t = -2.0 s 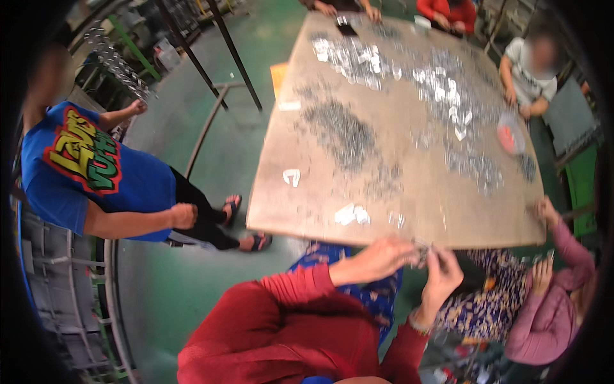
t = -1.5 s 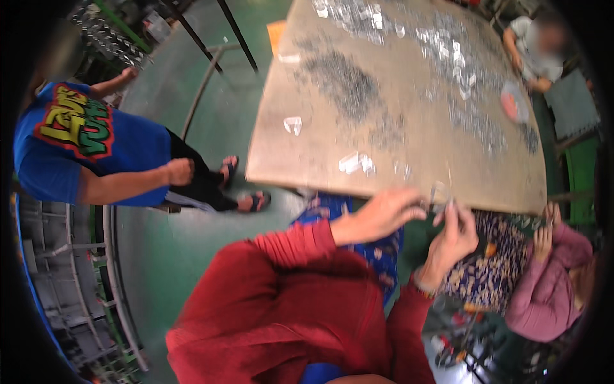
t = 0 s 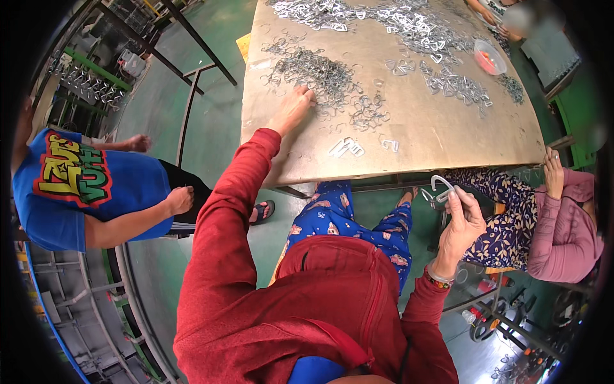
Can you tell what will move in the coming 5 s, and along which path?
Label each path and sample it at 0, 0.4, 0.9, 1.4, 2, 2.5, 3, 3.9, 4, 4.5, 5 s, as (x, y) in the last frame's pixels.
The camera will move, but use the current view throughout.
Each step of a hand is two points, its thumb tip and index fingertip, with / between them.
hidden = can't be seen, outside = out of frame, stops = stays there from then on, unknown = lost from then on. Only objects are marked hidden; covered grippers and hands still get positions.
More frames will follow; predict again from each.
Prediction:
chain of linked metal buckles and wire hooks: (436, 193) (438, 196) (443, 200) (440, 193) (439, 187) (437, 188) (425, 191) (432, 197) (433, 195) (442, 181) (433, 179)
left hand: (310, 103)/(309, 99) (314, 100)/(315, 96) (338, 84)/(338, 82) (432, 194)/(434, 186) (428, 195)/(434, 189) (427, 188)/(431, 183) (416, 189)/(418, 187) (420, 203)/(425, 198) (421, 201)/(425, 197) (435, 188)/(436, 183) (335, 107)/(341, 100)
right hand: (452, 194)/(457, 188) (452, 197)/(457, 191) (453, 199)/(458, 193) (439, 200)/(444, 192) (435, 193)/(438, 186) (445, 191)/(446, 179) (430, 94)/(426, 85) (457, 108)/(460, 101) (458, 108)/(461, 100) (456, 180)/(460, 170) (449, 182)/(455, 172)

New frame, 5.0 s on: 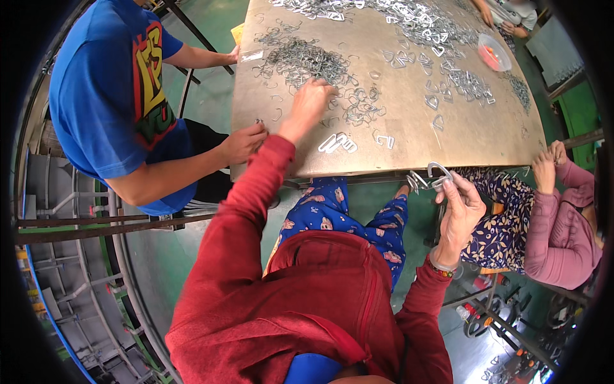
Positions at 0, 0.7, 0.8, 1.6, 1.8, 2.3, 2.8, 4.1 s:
chain of linked metal buckles and wire hooks: (429, 179) (422, 193) (422, 194) (427, 191) (424, 189) (431, 189) (420, 179) (431, 205)
triangular silver metal buckle: (438, 123) (438, 123) (438, 123) (436, 119) (437, 131) (436, 184) (429, 176) (444, 200)
left hand: (329, 99)/(335, 92) (384, 128)/(381, 130) (411, 185)/(412, 178) (416, 191)/(418, 190) (412, 196)/(413, 193) (418, 197)/(418, 192) (345, 114)/(345, 101) (316, 79)/(319, 74)
right hand: (446, 183)/(452, 172) (436, 197)/(441, 183) (430, 198)/(434, 186) (434, 130)/(431, 118) (440, 138)/(437, 123) (440, 195)/(450, 183) (434, 186)/(443, 174) (450, 211)/(459, 199)

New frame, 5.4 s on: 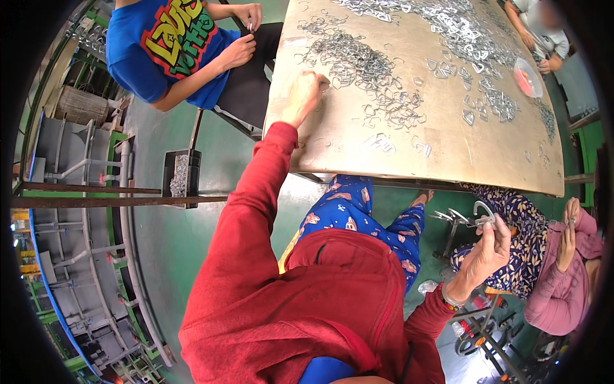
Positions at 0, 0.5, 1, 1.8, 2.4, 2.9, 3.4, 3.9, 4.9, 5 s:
chain of linked metal buckles and wire hooks: (465, 218) (465, 220) (465, 212) (451, 194) (460, 182) (446, 184) (446, 193) (453, 205) (460, 206) (463, 201)
triangular silver metal buckle: (468, 117) (468, 117) (468, 117) (468, 145) (466, 175) (457, 178) (459, 186) (467, 196) hidden hidden
left hand: (325, 86)/(325, 83) (324, 80)/(331, 74) (459, 210)/(461, 205) (449, 198)/(452, 194) (450, 187)/(446, 186) (438, 195)/(441, 177) (349, 73)/(345, 76) (345, 60)/(339, 62) (455, 202)/(454, 199) (454, 201)/(453, 198)
right hand: (487, 224)/(496, 214) (477, 227)/(487, 219) (460, 217)/(469, 208) (476, 130)/(473, 121) (470, 190)/(479, 182) (460, 193)/(469, 185) (463, 200)/(472, 193) (471, 209)/(479, 203) (456, 215)/(463, 207) (478, 202)/(481, 194)

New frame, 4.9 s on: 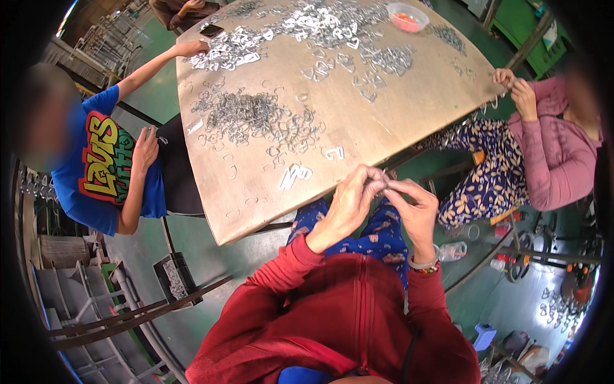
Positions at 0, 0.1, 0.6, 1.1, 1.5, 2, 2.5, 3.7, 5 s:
chain of linked metal buckles and wire hooks: (386, 182) (386, 176) (380, 180) (381, 164) (362, 186) (363, 182) (377, 177) (357, 192) (350, 168)
triangular silver metal buckle: hidden hidden hidden hidden hidden hidden hidden (373, 116) (344, 154)
left hand: (379, 182)/(376, 180) (377, 182)/(374, 180) (380, 188)/(376, 183) (377, 181)/(373, 177) (304, 163)/(294, 144) (238, 134)/(238, 130) (373, 185)/(366, 178) (375, 191)/(374, 187) (232, 143)/(230, 142)
right hand: (388, 192)/(389, 181) (406, 165)/(404, 156) (391, 111)/(375, 95) (393, 164)/(396, 147) (388, 177)/(390, 165) (386, 175)/(388, 163) (381, 183)/(385, 173) (375, 111)/(374, 102) (353, 163)/(354, 155)

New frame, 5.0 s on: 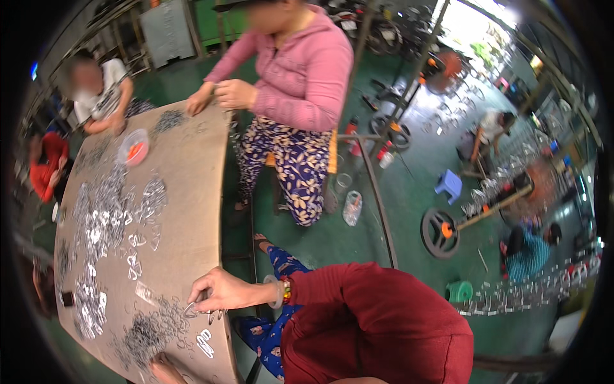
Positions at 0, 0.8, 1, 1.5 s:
chain of linked metal buckles and wire hooks: (203, 311) (218, 304) (215, 305) (231, 303)
triangular silver metal buckle: (191, 310) (205, 302) (206, 298) hidden
left hand: (162, 355)/(161, 356) (171, 320)/(170, 316) (200, 308)/(200, 307) (203, 308)/(205, 304)
right hand: (200, 308)/(196, 302) (210, 298)/(205, 293) (212, 297)/(206, 292) (203, 274)/(195, 268)

